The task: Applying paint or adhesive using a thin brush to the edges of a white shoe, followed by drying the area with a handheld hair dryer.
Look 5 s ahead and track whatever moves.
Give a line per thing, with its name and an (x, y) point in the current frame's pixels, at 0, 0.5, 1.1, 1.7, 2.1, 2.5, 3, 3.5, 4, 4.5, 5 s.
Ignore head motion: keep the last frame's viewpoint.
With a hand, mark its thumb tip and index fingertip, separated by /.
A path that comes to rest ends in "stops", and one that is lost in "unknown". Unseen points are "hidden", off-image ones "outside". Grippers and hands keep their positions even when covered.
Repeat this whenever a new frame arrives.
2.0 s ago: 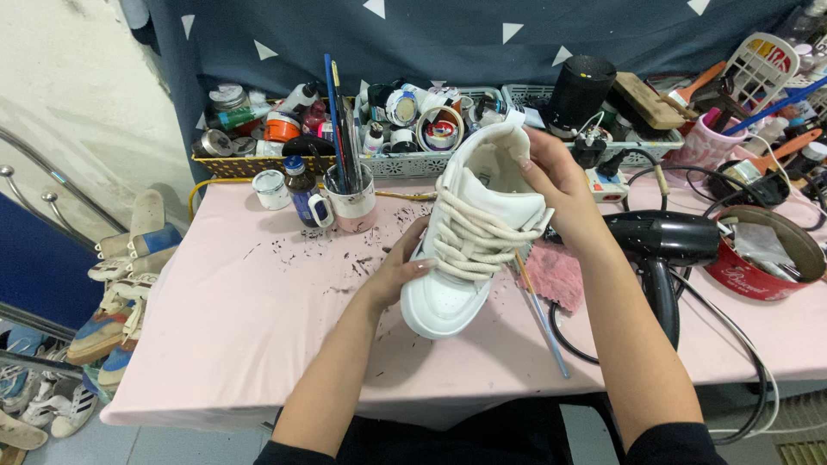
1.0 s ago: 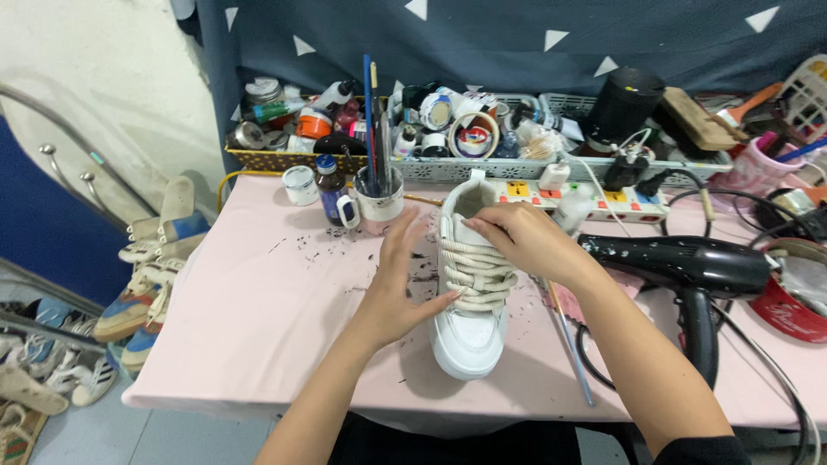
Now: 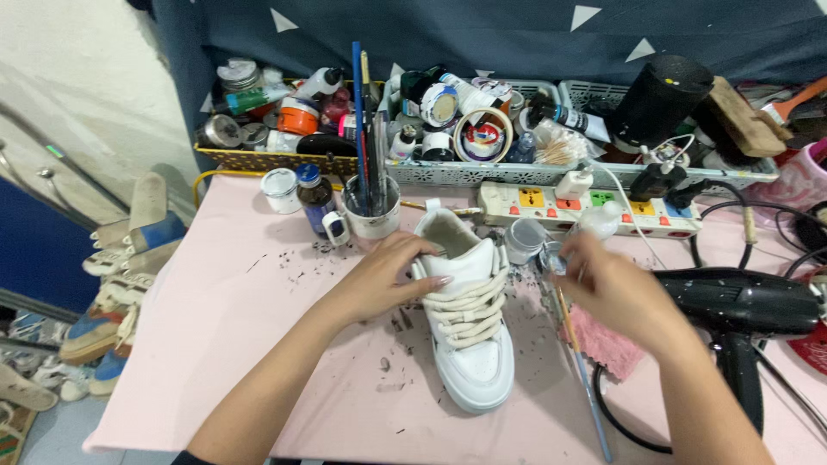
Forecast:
long paintbrush with blue and wood handle: (581, 371) (585, 366) (728, 299) (722, 294) (732, 292) (753, 319) (694, 352) (740, 288) (757, 268) (734, 265) (740, 268)
small open jar of white paint: (525, 239) (525, 239) (534, 235) (543, 230) (565, 226) (574, 232) (576, 236) (565, 238) (541, 250) (534, 250) (515, 259)
left hand: (442, 286)/(438, 255) (439, 284)/(431, 239) (547, 265)/(528, 204) (537, 252)/(527, 203) (552, 253)/(561, 202) (563, 259)/(571, 202) (565, 261)/(578, 207) (567, 265)/(563, 212) (538, 280)/(539, 199) (527, 280)/(522, 195) (548, 296)/(534, 195)
right hand: (555, 278)/(569, 256) (563, 326)/(571, 293) (701, 226)/(703, 234) (726, 231)/(715, 233) (721, 238)/(716, 226) (709, 270)/(703, 275) (624, 264)/(631, 269) (690, 246)/(678, 273) (700, 234)/(682, 259) (695, 234)/(679, 255) (694, 237)/(678, 252)

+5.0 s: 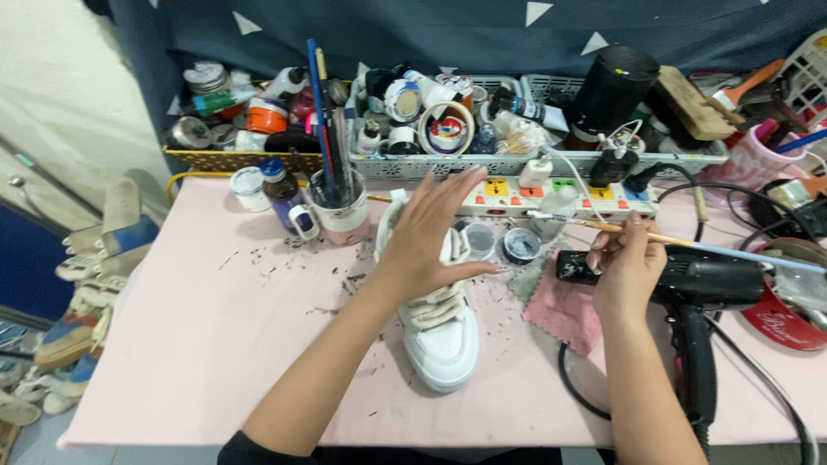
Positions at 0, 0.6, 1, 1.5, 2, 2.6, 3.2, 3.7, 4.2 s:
long paintbrush with blue and wood handle: (682, 243) (662, 250) (617, 267) (625, 276) (611, 319) (578, 352) (607, 356) (591, 382) (607, 368)
left hand: (497, 274)/(473, 177) (389, 251)/(393, 245) (392, 255)/(396, 248) (402, 265)/(395, 240) (384, 250)/(399, 243) (368, 250)/(395, 238) (360, 257)/(391, 232) (358, 258)/(390, 230) (358, 258)/(386, 226)
right hand: (636, 215)/(623, 230) (611, 217)/(601, 217) (526, 243)/(527, 250) (538, 249)/(542, 256) (496, 268)/(506, 274) (458, 294)/(471, 299) (480, 280)/(491, 290) (483, 286)/(491, 293) (488, 282)/(498, 292)

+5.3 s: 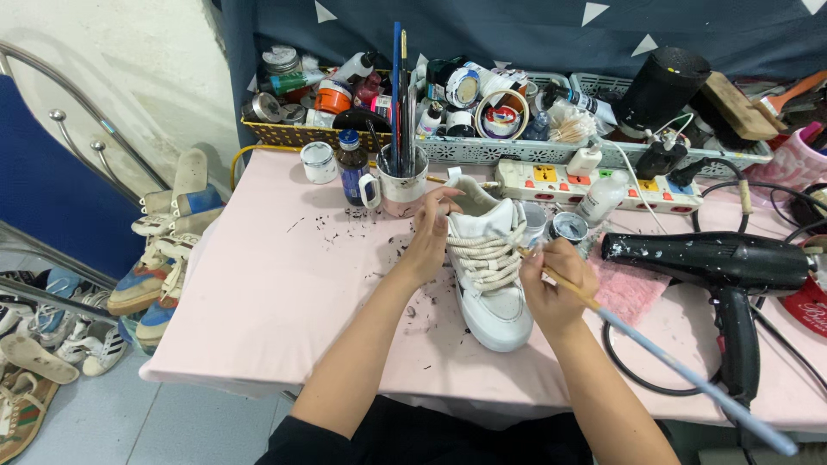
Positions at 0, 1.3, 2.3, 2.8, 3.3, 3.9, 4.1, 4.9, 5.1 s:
long paintbrush with blue and wood handle: (641, 340) (598, 242) (626, 263) (664, 251) (690, 265) (683, 268) (662, 272) (677, 276) (688, 254)
left hand: (438, 214)/(454, 193) (426, 227)/(449, 211) stops
right hand: (526, 248)/(535, 256) (485, 219)/(501, 231) (509, 230)/(519, 238) (545, 221)/(554, 229) (564, 214)/(572, 221) (558, 219)/(567, 227) (543, 229)/(552, 234) (563, 222)/(569, 231) (566, 221)/(571, 234)

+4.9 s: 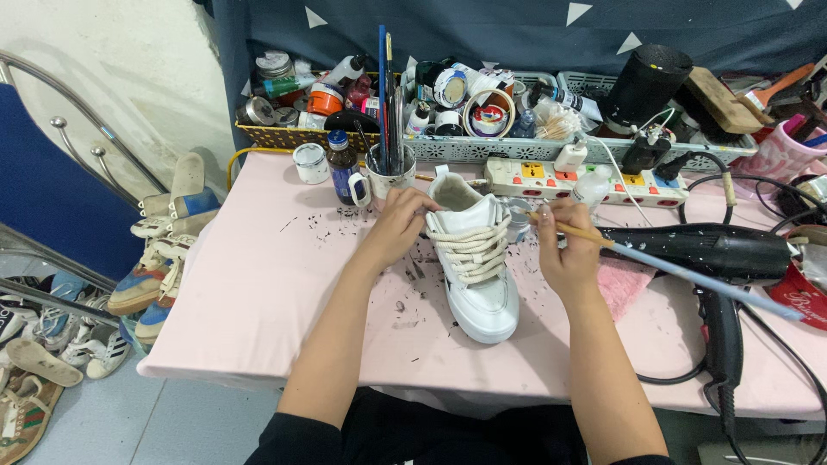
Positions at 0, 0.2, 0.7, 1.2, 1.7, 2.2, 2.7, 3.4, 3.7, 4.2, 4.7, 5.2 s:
long paintbrush with blue and wood handle: (653, 262) (663, 241) (651, 265) (639, 233) (662, 235) (653, 253) (645, 251) (658, 242) (663, 237) (612, 258) (577, 253) (638, 226)
left hand: (418, 220)/(434, 211) (418, 220)/(434, 211) (418, 220)/(433, 210) (418, 220)/(433, 210) (418, 221)/(433, 211) (419, 220)/(434, 211) (417, 221)/(434, 211) (418, 218)/(434, 211) (442, 244)/(438, 213) stops
right hand: (543, 214)/(549, 223) (546, 213)/(551, 224) (541, 216)/(546, 227) (524, 218)/(530, 226) (549, 208)/(554, 218) (548, 210)/(552, 221) (544, 206)/(550, 220) (545, 209)/(552, 223) (556, 210)/(558, 223) (494, 224)/(506, 231) (468, 223)/(482, 226) (526, 210)/(539, 222)

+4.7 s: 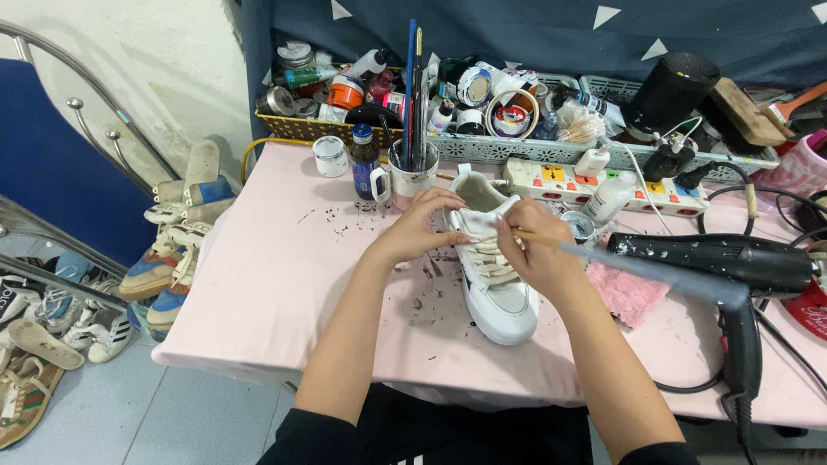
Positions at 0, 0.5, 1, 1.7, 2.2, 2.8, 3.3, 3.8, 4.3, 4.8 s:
long paintbrush with blue and wood handle: (610, 260) (672, 235) (646, 277) (682, 241) (703, 251) (676, 264) (685, 256) (689, 270) (696, 239) (680, 265)
right hand: (497, 224)/(512, 228) (555, 214)/(568, 227) (518, 231)/(535, 238) (566, 212)/(575, 224) (586, 208)/(591, 220) (556, 222)/(564, 231) (567, 215)/(577, 223) (575, 214)/(580, 224) stops

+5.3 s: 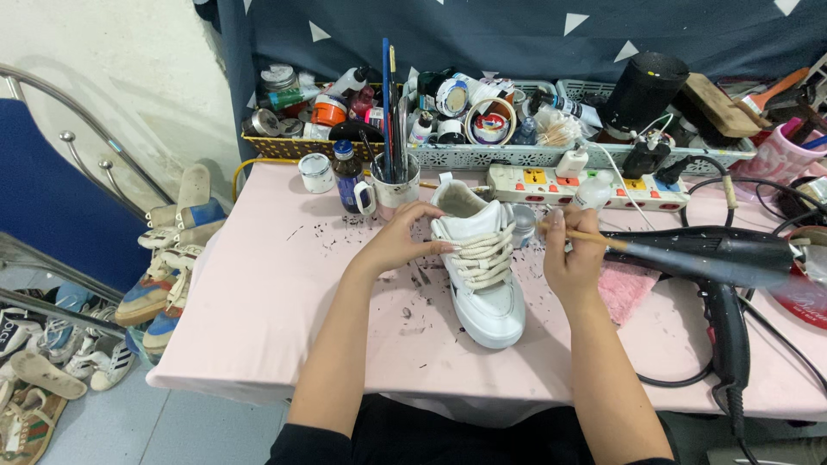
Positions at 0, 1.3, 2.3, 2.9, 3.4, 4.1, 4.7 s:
long paintbrush with blue and wood handle: (672, 260) (663, 243) (635, 216) (634, 259) (618, 269) (613, 269) (617, 254)
right hand: (554, 216)/(559, 228) (554, 217)/(556, 229) (520, 214)/(529, 223) (514, 226)/(525, 235) (514, 227)/(525, 235) (504, 235)/(515, 241) (514, 229)/(523, 234)

